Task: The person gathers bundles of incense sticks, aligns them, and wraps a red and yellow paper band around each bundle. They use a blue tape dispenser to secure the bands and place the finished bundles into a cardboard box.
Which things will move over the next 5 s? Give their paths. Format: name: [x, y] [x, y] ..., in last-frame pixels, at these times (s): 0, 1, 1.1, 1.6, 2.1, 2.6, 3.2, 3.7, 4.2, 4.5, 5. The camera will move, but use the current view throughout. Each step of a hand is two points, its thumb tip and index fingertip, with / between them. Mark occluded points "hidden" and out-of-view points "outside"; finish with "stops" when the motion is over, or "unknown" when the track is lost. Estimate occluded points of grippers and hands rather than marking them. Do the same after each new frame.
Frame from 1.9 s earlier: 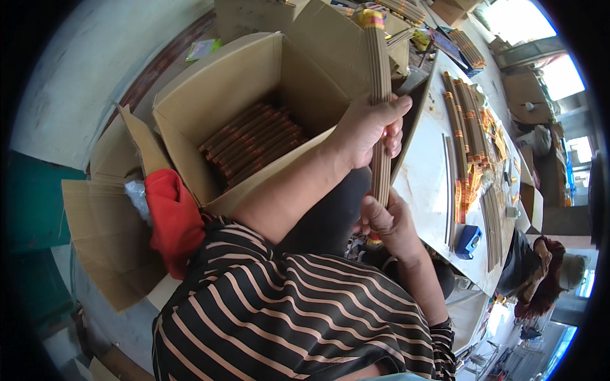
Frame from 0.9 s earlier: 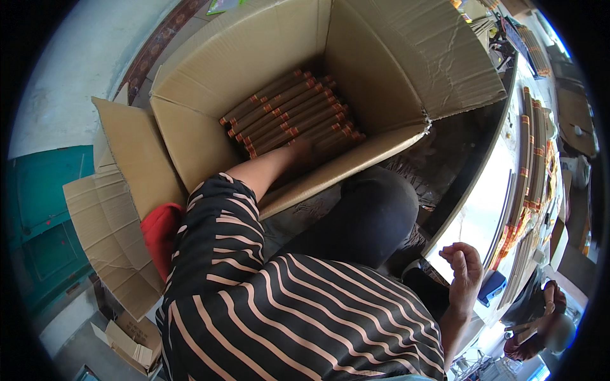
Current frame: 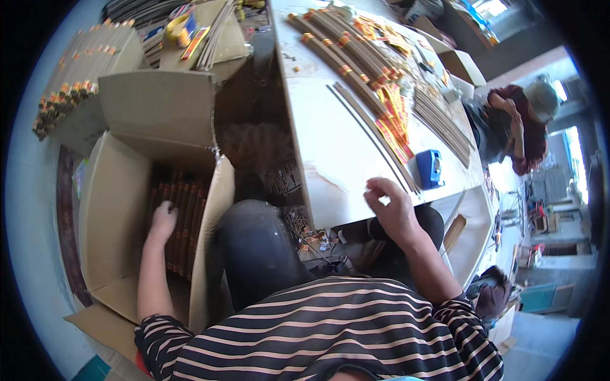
left hand: [174, 212]/[170, 205] [390, 113]/[388, 112] [383, 111]/[381, 111] [366, 110]/[367, 111] [358, 110]/[358, 111] [359, 111]/[358, 111] [360, 121]/[360, 121] [357, 121]/[357, 121] [355, 121]/[354, 122] [355, 124]/[355, 124] [357, 126]/[356, 127]
right hand: [367, 196]/[369, 184] [440, 134]/[436, 130] [439, 133]/[436, 131] [453, 183]/[451, 181] [452, 152]/[452, 150] [471, 165]/[472, 164] [449, 306]/[448, 302] [454, 166]/[455, 154] [459, 150]/[457, 147] [450, 151]/[450, 140] [443, 144]/[442, 133]

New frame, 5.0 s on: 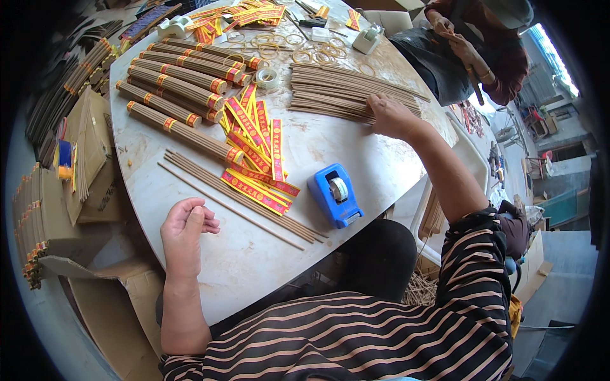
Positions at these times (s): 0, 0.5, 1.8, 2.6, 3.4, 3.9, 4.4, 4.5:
thick bunch of unbanded incense sticks: [348, 103] [350, 99] [374, 112] [183, 316] [154, 247] [147, 236] [162, 304] [160, 282]
right hand: [377, 123]/[372, 106] [377, 117]/[370, 100] [387, 122]/[385, 113] [212, 313]/[203, 276] [179, 264]/[177, 244] [185, 264]/[188, 246] [225, 335]/[233, 324] [226, 310]/[240, 298]

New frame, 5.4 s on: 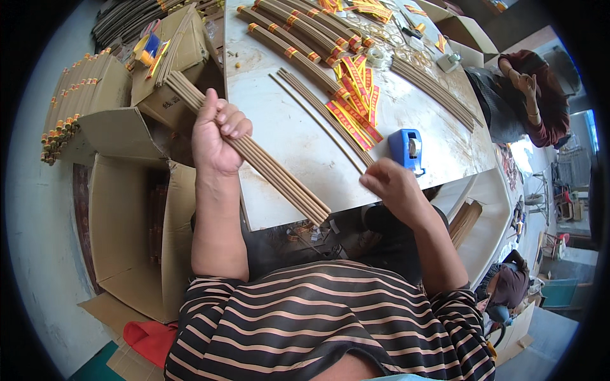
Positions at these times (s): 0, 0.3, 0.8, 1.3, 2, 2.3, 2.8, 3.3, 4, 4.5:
thick bunch of unbanded incense sticks: [248, 148] [262, 150] [271, 155] [278, 152] [275, 146] [255, 102] [300, 94] [278, 111] [283, 156] [281, 158]
thin bunch of loose incense sticks: [329, 119] [327, 118] [325, 118] [329, 113] [288, 135] hidden hidden hidden hidden hidden
left hand: [206, 90]/[214, 110] [232, 97]/[237, 116] [252, 107]/[253, 125] [259, 108]/[262, 120] [269, 104]/[275, 109] [289, 84]/[282, 84] [344, 97]/[332, 93] [304, 76]/[298, 82] [284, 118]/[286, 107] [273, 110]/[277, 113]
right hand: [361, 183]/[367, 182] [359, 174]/[373, 162] [370, 166]/[370, 160] [369, 163]/[371, 155] [327, 190]/[330, 172] [347, 180]/[349, 157] [361, 188]/[360, 175] [345, 181]/[348, 148] [296, 219]/[297, 211] [295, 214]/[298, 208]

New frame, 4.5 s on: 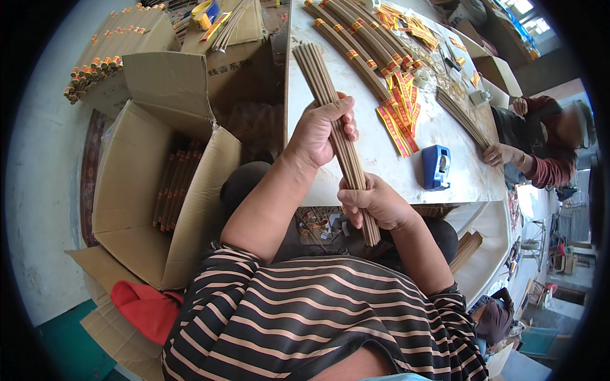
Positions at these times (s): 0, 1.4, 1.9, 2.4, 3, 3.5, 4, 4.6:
thick bunch of unbanded incense sticks: [341, 141] [335, 144] [341, 153] [321, 126] [421, 160] [461, 188] [487, 203] [513, 204]
left hand: [347, 97]/[347, 100] [342, 94]/[334, 101] [343, 102]/[341, 111] [300, 57]/[292, 85] [434, 106]/[419, 124] [482, 165]/[471, 174] [507, 181]/[498, 189] [538, 166]/[524, 183]
right hand: [341, 195]/[342, 192] [337, 192]/[346, 191] [335, 201]/[343, 199] [411, 242]/[409, 243] [467, 250]/[462, 252] [433, 244]/[430, 241] [453, 259]/[449, 256] [474, 263]/[469, 255]

